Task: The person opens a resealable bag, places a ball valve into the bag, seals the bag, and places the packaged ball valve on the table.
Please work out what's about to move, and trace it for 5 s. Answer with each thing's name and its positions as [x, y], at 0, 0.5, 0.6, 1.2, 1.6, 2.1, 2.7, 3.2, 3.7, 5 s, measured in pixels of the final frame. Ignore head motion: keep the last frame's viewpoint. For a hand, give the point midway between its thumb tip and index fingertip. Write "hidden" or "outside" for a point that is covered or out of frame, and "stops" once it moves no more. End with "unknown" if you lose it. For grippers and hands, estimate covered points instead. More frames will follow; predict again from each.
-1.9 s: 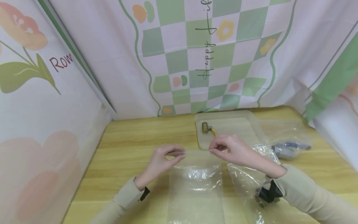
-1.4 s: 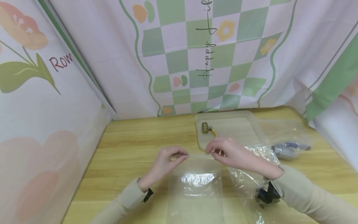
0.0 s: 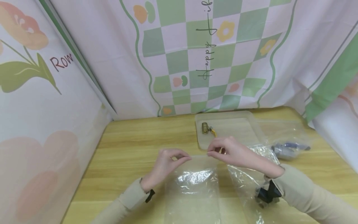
clear resealable plastic bag: [192, 191] [191, 191] [191, 191] [192, 192] [192, 190] [192, 190] [193, 191] [193, 192] [196, 191] [200, 193]

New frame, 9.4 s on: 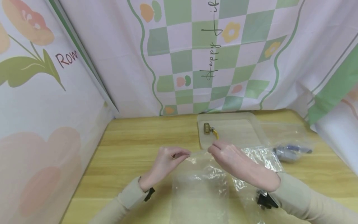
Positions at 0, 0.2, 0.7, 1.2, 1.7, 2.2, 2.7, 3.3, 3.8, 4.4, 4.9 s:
clear resealable plastic bag: [200, 189] [196, 189] [198, 188] [199, 188] [194, 186] [195, 186] [196, 185] [196, 187] [196, 189] [194, 187] [194, 184]
right hand: [219, 151] [218, 151] [218, 150] [217, 151] [215, 150] [214, 150] [212, 152] [216, 156] [217, 158] [216, 156] [220, 154]

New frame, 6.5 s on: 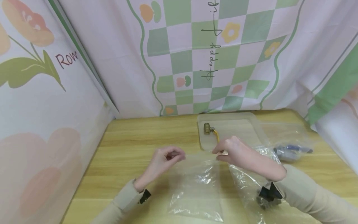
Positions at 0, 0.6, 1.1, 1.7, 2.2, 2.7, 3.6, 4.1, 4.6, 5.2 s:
left hand: [192, 156] [197, 155] [200, 156] [203, 161] [202, 162] [200, 158] [196, 157] [196, 161] [193, 156] [195, 159]

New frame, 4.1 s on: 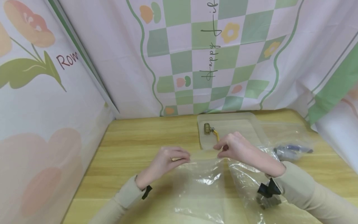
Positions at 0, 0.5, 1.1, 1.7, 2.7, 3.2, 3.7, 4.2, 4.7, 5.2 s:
right hand: [223, 154] [224, 153] [222, 154] [219, 158] [221, 158] [219, 156] [222, 138] [224, 130] stops

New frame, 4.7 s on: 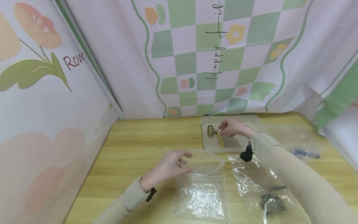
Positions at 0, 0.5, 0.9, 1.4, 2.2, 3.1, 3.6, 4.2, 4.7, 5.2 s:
brass ball valve with yellow handle: [214, 131] [214, 131] [213, 131] [213, 131] [211, 132] [214, 126] [210, 126] [206, 128] [202, 138] [197, 151]
right hand: [227, 132] [225, 133] [225, 134] [225, 133] [221, 134] [224, 127] [221, 127] [218, 130] [213, 140] [210, 149]

